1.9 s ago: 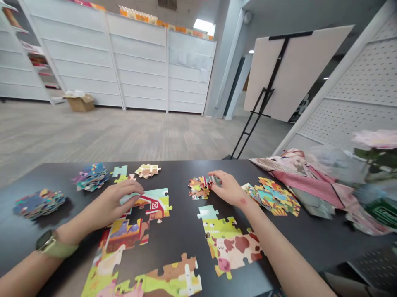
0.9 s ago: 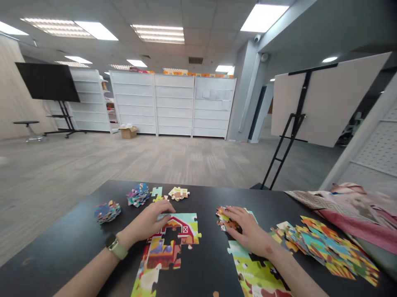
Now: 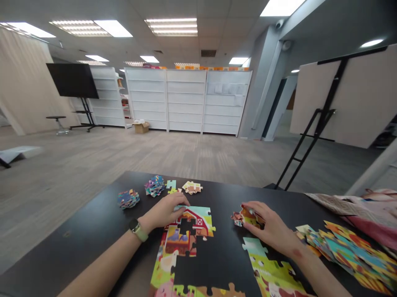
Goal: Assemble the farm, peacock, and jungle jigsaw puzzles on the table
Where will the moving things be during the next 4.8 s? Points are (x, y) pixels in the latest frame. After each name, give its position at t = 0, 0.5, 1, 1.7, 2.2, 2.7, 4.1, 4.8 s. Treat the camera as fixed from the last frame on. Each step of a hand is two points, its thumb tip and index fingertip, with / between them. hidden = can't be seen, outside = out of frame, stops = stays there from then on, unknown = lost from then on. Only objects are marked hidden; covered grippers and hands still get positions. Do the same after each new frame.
green and brown puzzle piece: (250, 218) (210, 247) (183, 269) (180, 270) (184, 264) stops
green puzzle piece with cow tail: (174, 191) (174, 191) (174, 191) (174, 191) (176, 192) (178, 194) (203, 261) (204, 268)
left hand: (186, 207)/(189, 209) (185, 251)/(196, 219) (185, 247)/(195, 221) (184, 229)/(194, 218) (173, 199)/(175, 197) (179, 198)/(180, 198) (199, 228)/(201, 226) (200, 232)/(202, 231)
right hand: (246, 222)/(241, 207) (203, 241)/(202, 232) (188, 263)/(179, 251) (186, 278)/(178, 274) (207, 256)/(191, 256) (218, 234)/(209, 231) (212, 255)/(208, 258) (217, 263)/(210, 269)

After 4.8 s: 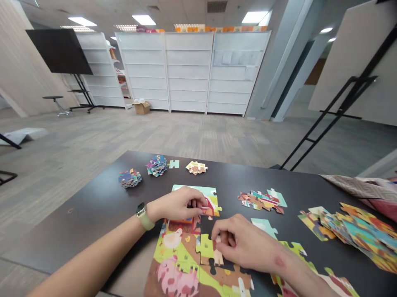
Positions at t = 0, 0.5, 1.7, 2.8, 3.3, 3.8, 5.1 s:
green puzzle piece with cow tail: (210, 248) (213, 247) (235, 254) (229, 252) stops
left hand: (206, 213)/(208, 212) (206, 215)/(209, 213) (205, 214)/(209, 214) (197, 196)/(200, 198) (190, 177)/(193, 178) (202, 176)/(205, 170) (225, 232)/(234, 197)
right hand: (225, 244)/(217, 249) (225, 239)/(214, 239) (247, 260)/(241, 249) unknown

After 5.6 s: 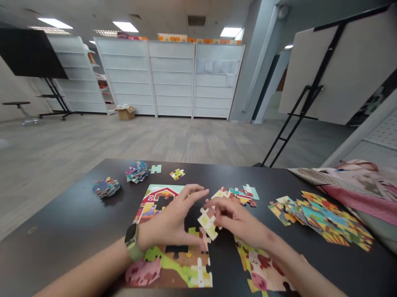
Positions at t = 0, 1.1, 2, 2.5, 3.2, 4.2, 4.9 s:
white fence puzzle piece: (208, 223) (221, 272) (199, 272) stops
white fence corner puzzle piece: (221, 195) (221, 195) (215, 211) (216, 260) (224, 273) stops
left hand: (207, 256)/(212, 195) (196, 265)/(212, 229) (182, 280)/(194, 259) (181, 273)/(190, 259) (176, 272)/(191, 257) (180, 281)/(195, 252) (183, 285)/(197, 251)
right hand: (214, 224)/(203, 215) (213, 264)/(226, 255) (226, 222)/(213, 205) (227, 275)/(210, 255) (231, 227)/(213, 215) (237, 207)/(223, 197) (227, 202)/(221, 192)

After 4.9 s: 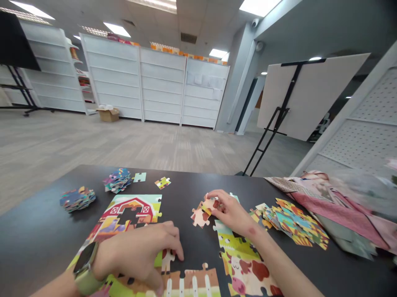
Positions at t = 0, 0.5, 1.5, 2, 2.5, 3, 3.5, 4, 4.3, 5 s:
assembled cow and grass puzzle section: (245, 264) (245, 264) (245, 264) (245, 264) (245, 264) (245, 264) (245, 264) (251, 269) (237, 256) (216, 221)
cow puzzle piece with green edge: (210, 205) (208, 247) (207, 254) (204, 254) (203, 258) stops
brown-spotted cow body puzzle piece: (200, 217) (200, 217) (200, 217) (201, 218) (185, 230) (188, 252) (185, 257) stops
left hand: outside/(180, 265) outside/(182, 264) outside/(209, 274) outside/(204, 271) (189, 228)/(192, 213) (181, 213)/(176, 230) (179, 271)/(184, 237) (177, 269)/(176, 272) (181, 276)/(187, 266) (183, 292)/(187, 263)
right hand: (212, 210)/(207, 201) (209, 237)/(200, 237) (218, 211)/(204, 206) (206, 225)/(197, 207) (190, 232)/(188, 215) (188, 242)/(183, 245) (188, 253)/(186, 251) (246, 255)/(235, 233) (231, 273)/(221, 235) (213, 229)/(206, 208)

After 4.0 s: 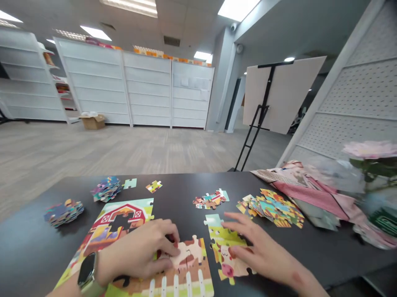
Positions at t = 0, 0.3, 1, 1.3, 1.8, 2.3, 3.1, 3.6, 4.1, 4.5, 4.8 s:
assembled cow and grass puzzle section: (231, 249) (220, 241) (202, 213) (185, 209) (178, 213) (175, 215) (174, 216) (168, 218) (167, 217) (164, 216) (161, 216)
left hand: (169, 263)/(169, 266) (174, 269)/(179, 259) (175, 282)/(179, 257) (176, 282)/(182, 254) (170, 268)/(174, 253) (163, 228)/(167, 226) (154, 231)/(165, 213) (160, 240)/(165, 219) (160, 234)/(157, 226) (158, 232)/(154, 224) (158, 231)/(153, 226)
right hand: (232, 241)/(223, 224) (219, 259)/(210, 227) (203, 223)/(196, 205) (183, 219)/(180, 201) (187, 228)/(175, 209) (180, 228)/(173, 213) (193, 224)/(183, 209) (188, 229)/(178, 217) (187, 227)/(178, 219) (187, 229)/(178, 226) (182, 228)/(175, 227)

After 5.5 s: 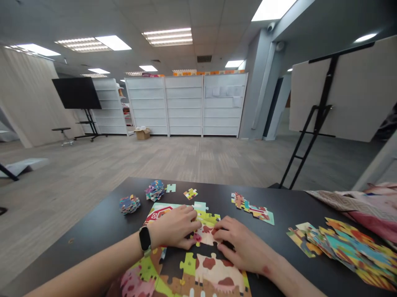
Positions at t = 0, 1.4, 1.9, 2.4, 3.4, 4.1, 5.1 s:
assembled cow and grass puzzle section: (208, 229) (205, 219) (204, 226) (202, 224) (201, 230) (207, 225) (207, 229)
left hand: (195, 239)/(194, 232) (181, 221)/(187, 214) (179, 222)/(181, 219) stops
right hand: (221, 244)/(213, 243) (213, 231)/(207, 218) (213, 240)/(206, 223) (201, 255)/(190, 244) (199, 232)/(191, 233) (183, 247)/(171, 226) (200, 207)/(197, 203)

